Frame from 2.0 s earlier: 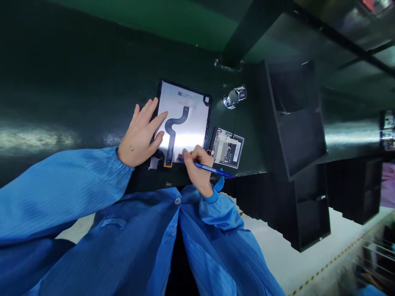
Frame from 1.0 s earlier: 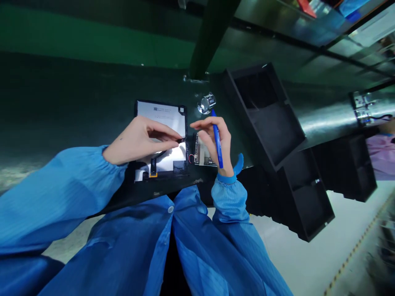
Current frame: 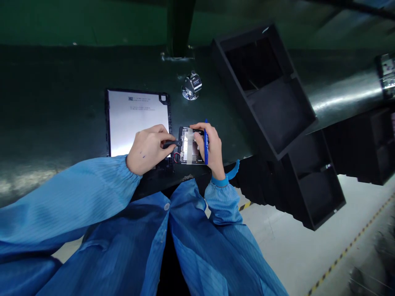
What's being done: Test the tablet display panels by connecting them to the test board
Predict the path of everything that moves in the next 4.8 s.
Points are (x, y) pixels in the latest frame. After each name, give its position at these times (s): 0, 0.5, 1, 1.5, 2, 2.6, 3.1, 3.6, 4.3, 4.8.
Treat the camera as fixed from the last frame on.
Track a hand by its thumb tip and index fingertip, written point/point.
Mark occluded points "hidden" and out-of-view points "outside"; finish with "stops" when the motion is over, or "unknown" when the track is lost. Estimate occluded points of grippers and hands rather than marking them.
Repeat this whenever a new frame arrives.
tablet display panel with ribbon cable: (138, 129) (138, 129) (138, 129) (138, 129) (137, 138) (157, 124) (118, 127) (125, 131) (134, 133) (134, 128)
blue pen: (206, 144) (206, 143) (204, 143) (202, 150) (183, 154) (213, 139) (216, 147) (212, 148) (206, 161) (154, 195)
left hand: (175, 143)/(176, 141) (176, 143)/(177, 141) (175, 143)/(177, 141) (154, 143)/(151, 120) (76, 127)/(109, 134) (87, 113)/(123, 114) (62, 112)/(88, 110) (73, 115)/(87, 116) (73, 118)/(105, 114) (70, 115)/(98, 115)
right hand: (196, 133)/(192, 129) (195, 134)/(192, 129) (188, 139)/(190, 130) (180, 150)/(185, 125) (168, 178)/(167, 124) (187, 124)/(193, 93) (209, 135)/(206, 140) (206, 135)/(203, 144) (187, 150)/(191, 140) (132, 193)/(131, 184)

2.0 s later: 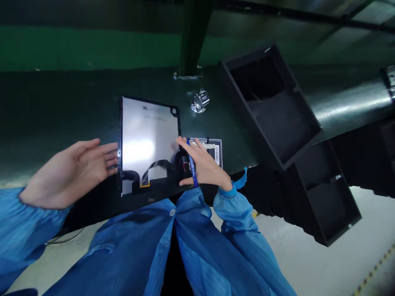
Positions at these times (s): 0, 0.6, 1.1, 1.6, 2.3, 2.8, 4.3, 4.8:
tablet display panel with ribbon cable: (150, 148) (168, 136) (133, 137) (139, 141) (147, 143) (148, 139) (149, 141) (154, 154)
blue pen: (192, 164) (221, 151) (221, 157) (218, 158) (213, 171) (166, 201) (216, 184) (175, 89)
left hand: (102, 139)/(127, 145) (112, 126)/(140, 127) (91, 126)/(110, 123) (99, 129)/(108, 128) (100, 131)/(125, 127) (99, 129)/(120, 128) (85, 137)/(125, 139) (117, 142)/(140, 155)
right hand: (177, 186)/(178, 136) (197, 138)/(203, 112) (215, 145)/(212, 150) (212, 145)/(210, 154) (196, 160)/(200, 151) (147, 198)/(146, 190) (189, 178)/(192, 176) (121, 80)/(128, 76)

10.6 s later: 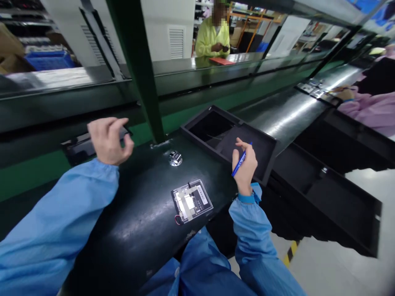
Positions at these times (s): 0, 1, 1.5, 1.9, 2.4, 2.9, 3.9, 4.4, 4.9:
tablet display panel with ribbon cable: (93, 143) (55, 155) stops
tablet display panel with ribbon cable: (210, 127) (219, 114) (140, 194) (133, 209) (135, 204) stops
blue pen: (241, 160) (240, 164) (238, 173) (199, 203) (166, 228) (161, 230) (156, 198) (157, 198) (167, 199)
left hand: (134, 137)/(130, 121) (213, 120)/(216, 113) (131, 207)/(121, 190) (123, 224)/(120, 213) (120, 221)/(116, 200) (118, 221)/(117, 202) (127, 210)/(129, 208) (119, 202)/(135, 208) (146, 205)/(148, 200)
right hand: (234, 151)/(233, 145) (240, 160)/(238, 157) (226, 169)/(227, 162) (186, 208)/(188, 189) (134, 225)/(150, 229) (137, 229)/(149, 235) (137, 205)/(146, 196) (134, 201)/(147, 194) (146, 204)/(156, 194)

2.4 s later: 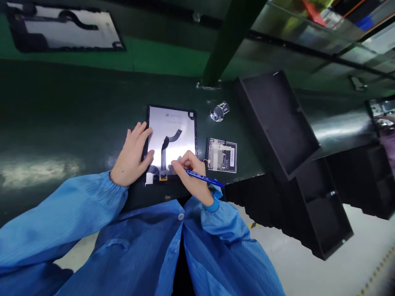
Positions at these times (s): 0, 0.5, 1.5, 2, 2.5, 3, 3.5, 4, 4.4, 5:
blue pen: (204, 178) (195, 177) (203, 147) (215, 148) (220, 154) (227, 159) (229, 162) (227, 161) (224, 160) (218, 156)
left hand: (154, 151)/(153, 129) (151, 150)/(153, 131) (169, 145)/(168, 143) (171, 132)/(179, 147) (194, 149)/(193, 145) (205, 152)/(206, 150) (202, 155)/(202, 153) (204, 156)/(203, 154) (204, 156)/(203, 155) (203, 155)/(206, 152)
right hand: (174, 161)/(185, 172) (170, 166)/(180, 176) (181, 144)/(190, 140) (193, 139)/(200, 138) (199, 148)/(207, 143) (211, 148)/(216, 146) (221, 151)/(218, 147) (218, 152)/(216, 148) (214, 154)/(214, 147) (206, 152)/(212, 143)

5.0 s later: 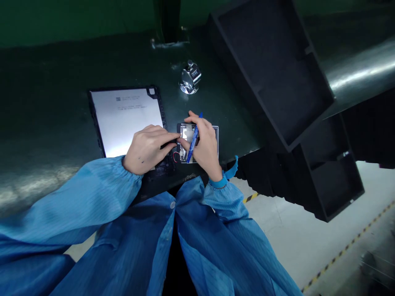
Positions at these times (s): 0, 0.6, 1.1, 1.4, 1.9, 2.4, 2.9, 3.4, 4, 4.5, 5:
tablet display panel with ribbon cable: (128, 131) (133, 140) (155, 131) (172, 125) (122, 140) (121, 137) (131, 137) (132, 132) (145, 138) (143, 138) (142, 136)
blue pen: (194, 139) (174, 158) (213, 153) (220, 132) (220, 144) (213, 146) (175, 180) (162, 192) (193, 106) (175, 187) (180, 203)
left hand: (175, 140)/(180, 137) (92, 173)/(83, 147) (95, 154)/(132, 135) (97, 124)/(107, 109) (69, 111)/(108, 119) (56, 116)/(87, 115) (61, 121)/(92, 113) (63, 125)/(100, 117) (76, 132)/(106, 125) (74, 133)/(108, 134) (79, 130)/(106, 126)
right hand: (177, 136)/(184, 123) (156, 177)/(152, 136) (181, 157)/(189, 99) (194, 124)/(202, 87) (207, 128)/(203, 131) (206, 132)/(204, 141) (152, 177)/(148, 161) (132, 188)/(129, 175) (163, 73)/(176, 85) (141, 161)/(146, 171) (117, 186)/(138, 191)

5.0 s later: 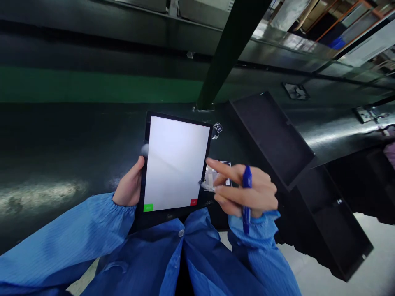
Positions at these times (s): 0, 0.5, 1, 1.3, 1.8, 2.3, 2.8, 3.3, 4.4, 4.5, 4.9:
tablet display panel with ribbon cable: (177, 164) (176, 169) (176, 172) (174, 172) (174, 172) (175, 168) (173, 167) (171, 167) (166, 170) (166, 170) (165, 174)
blue pen: (247, 198) (211, 144) (209, 134) (207, 137) (208, 136) (234, 135) (186, 187) (232, 176) (208, 175) (211, 175) (205, 173)
left hand: (145, 156)/(158, 155) (153, 159)/(165, 161) (146, 159)/(161, 157) (147, 155)/(168, 156) (147, 153)/(163, 155) (145, 157)/(164, 155) (146, 155)/(161, 153) (144, 159)/(158, 157) (144, 158)/(154, 153) stops
right hand: (214, 189)/(213, 196) (185, 155)/(189, 120) (200, 120)/(191, 114) (193, 120)/(185, 122) (194, 120)/(186, 124) (229, 116)/(225, 118) (172, 181)/(167, 178) (226, 165)/(222, 164) (203, 175)/(205, 169) (203, 175)/(205, 170) (200, 175)/(204, 169)

